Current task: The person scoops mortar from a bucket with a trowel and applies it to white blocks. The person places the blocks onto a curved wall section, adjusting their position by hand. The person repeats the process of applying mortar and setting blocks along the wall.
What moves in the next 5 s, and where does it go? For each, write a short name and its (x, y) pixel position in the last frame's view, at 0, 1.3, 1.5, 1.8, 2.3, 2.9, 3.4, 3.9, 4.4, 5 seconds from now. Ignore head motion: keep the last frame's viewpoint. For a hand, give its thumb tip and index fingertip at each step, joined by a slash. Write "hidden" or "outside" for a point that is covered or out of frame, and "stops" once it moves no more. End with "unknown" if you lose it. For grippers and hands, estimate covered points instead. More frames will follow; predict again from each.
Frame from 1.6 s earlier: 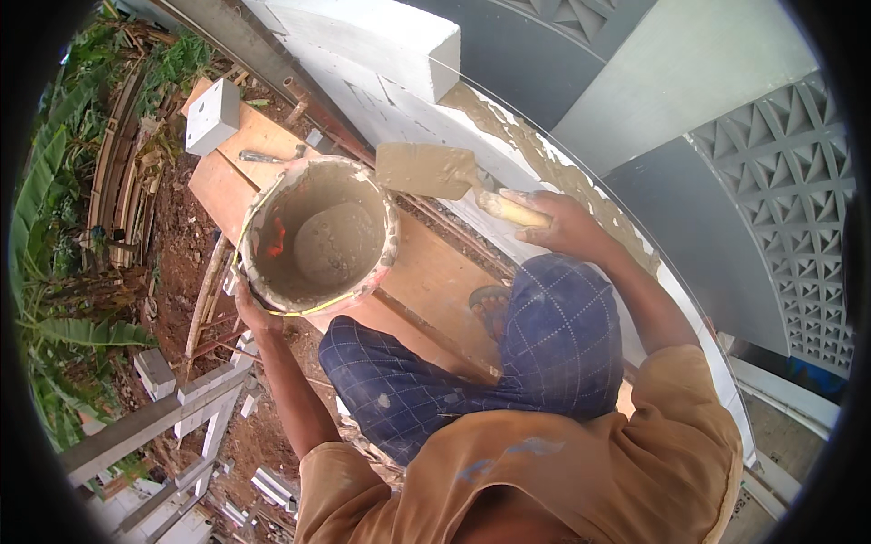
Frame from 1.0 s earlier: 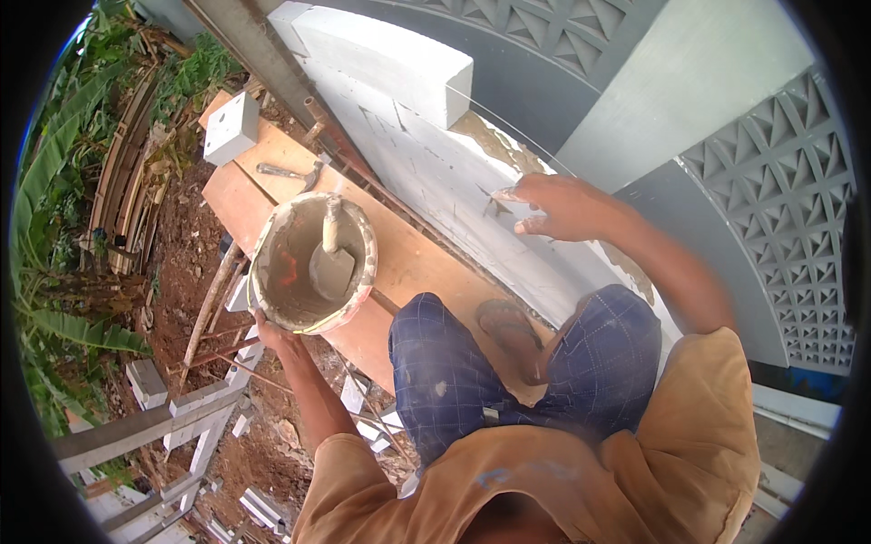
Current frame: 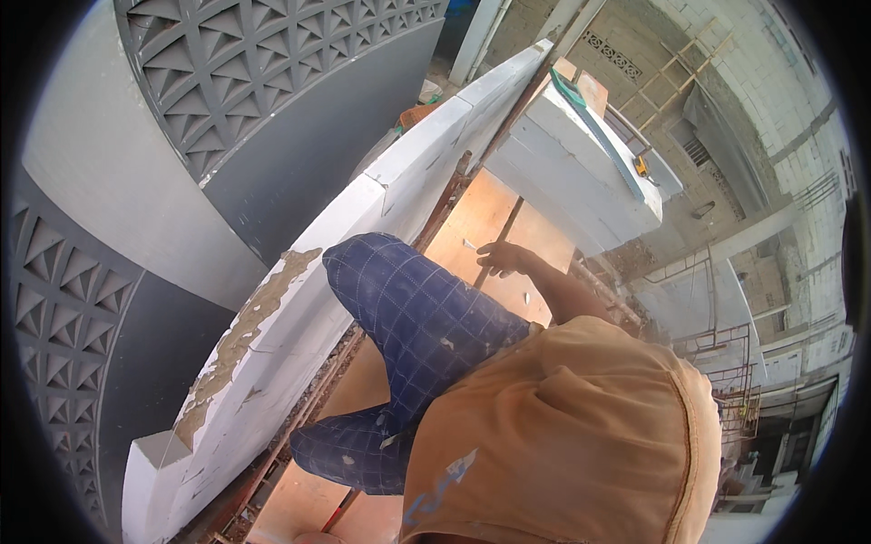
green-handled hand saw: (595, 126) (595, 126) (595, 126) (595, 126) (595, 126) (595, 126) (607, 116) (604, 118) (587, 110) (531, 216)
left hand: (320, 456)/(328, 458) (320, 473)/(324, 477) (317, 480)/(320, 484) (316, 479)/(318, 483) (297, 489)/(297, 493) (235, 419)/(230, 418) (212, 395)/(209, 392) (234, 390)/(234, 389) (227, 386)/(227, 384) (245, 384)/(241, 382)
right hand: (479, 263)/(479, 252) (494, 311)/(488, 276) (474, 315)/(462, 296) (473, 314)/(468, 305) (489, 323)/(488, 316) (595, 175)/(606, 166) (556, 90)/(566, 95) (545, 92)/(562, 93) (559, 109)/(570, 104) (585, 147)/(594, 144)

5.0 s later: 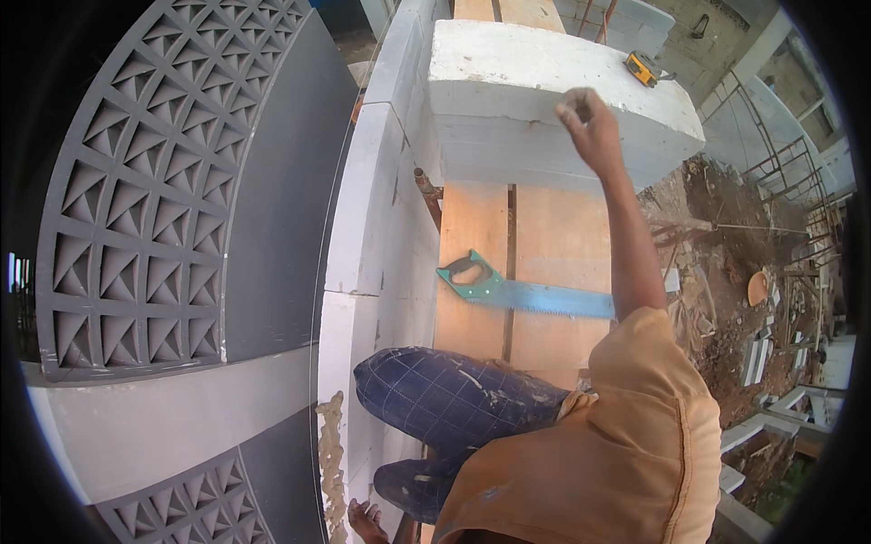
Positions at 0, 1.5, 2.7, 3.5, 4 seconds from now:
large white concrete block: (561, 92) (559, 95) (593, 322) (421, 535) outside
left hand: (355, 503)/(352, 498) (366, 156)/(354, 141) (397, 316)/(385, 324) outside/(515, 521) outside
right hand: (563, 102)/(574, 85) (689, 141)/(698, 152) (803, 311)/(769, 313) outside outside

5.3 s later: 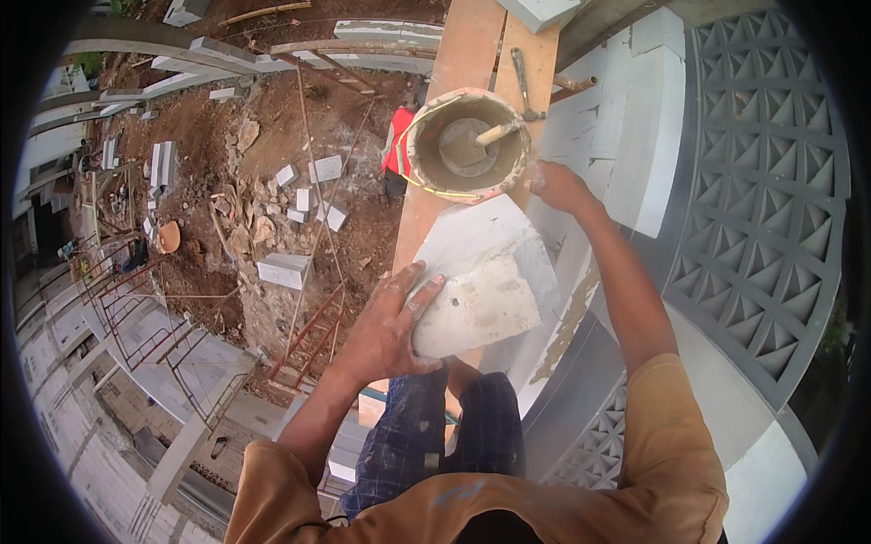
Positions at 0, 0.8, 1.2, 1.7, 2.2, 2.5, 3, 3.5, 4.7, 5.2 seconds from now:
mortar trowel: (479, 141) (474, 130) (458, 154) (474, 152) (538, 164) (612, 253) (546, 348) (496, 389) (507, 384) (534, 373)
large white concrete block: (479, 279) (477, 255) (462, 244) (469, 248) (484, 281) (482, 286) (482, 277) (490, 265) stops
left hand: (436, 359)/(440, 277) (455, 371)/(476, 313) (446, 343)/(472, 298) (449, 344)/(474, 308) (449, 361)/(442, 284) (448, 349)/(431, 267) (445, 336)/(409, 250) (438, 320)/(417, 243) (430, 319)/(415, 239) (427, 318)/(418, 241)
right hand: (532, 184)/(537, 166) (490, 131)/(490, 124) (481, 163)/(483, 161) (515, 147)/(501, 135) (596, 205)/(582, 175) (671, 315)/(673, 267) (571, 397)/(579, 364) (540, 430)/(543, 400) (522, 435)/(540, 401) (536, 434)/(561, 406)

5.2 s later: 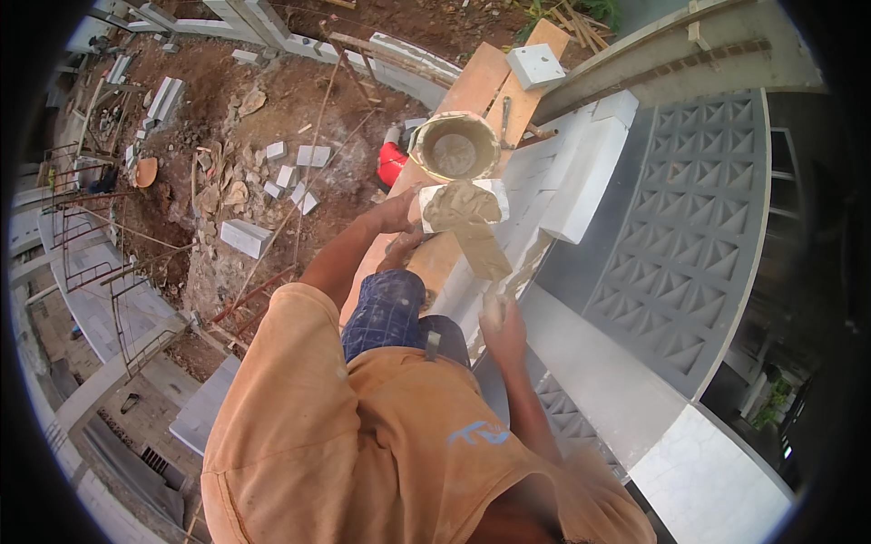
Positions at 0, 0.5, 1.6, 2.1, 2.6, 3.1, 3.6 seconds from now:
mortar trowel: (485, 261) (455, 250) (510, 177) (466, 164) (459, 190) (471, 222) (516, 170)
right hand: (482, 313)/(500, 296) (447, 278)/(463, 268) (512, 199)/(518, 207) (501, 187)/(507, 177) (482, 226)/(492, 206) (490, 264)/(500, 244) (521, 211)/(533, 200)

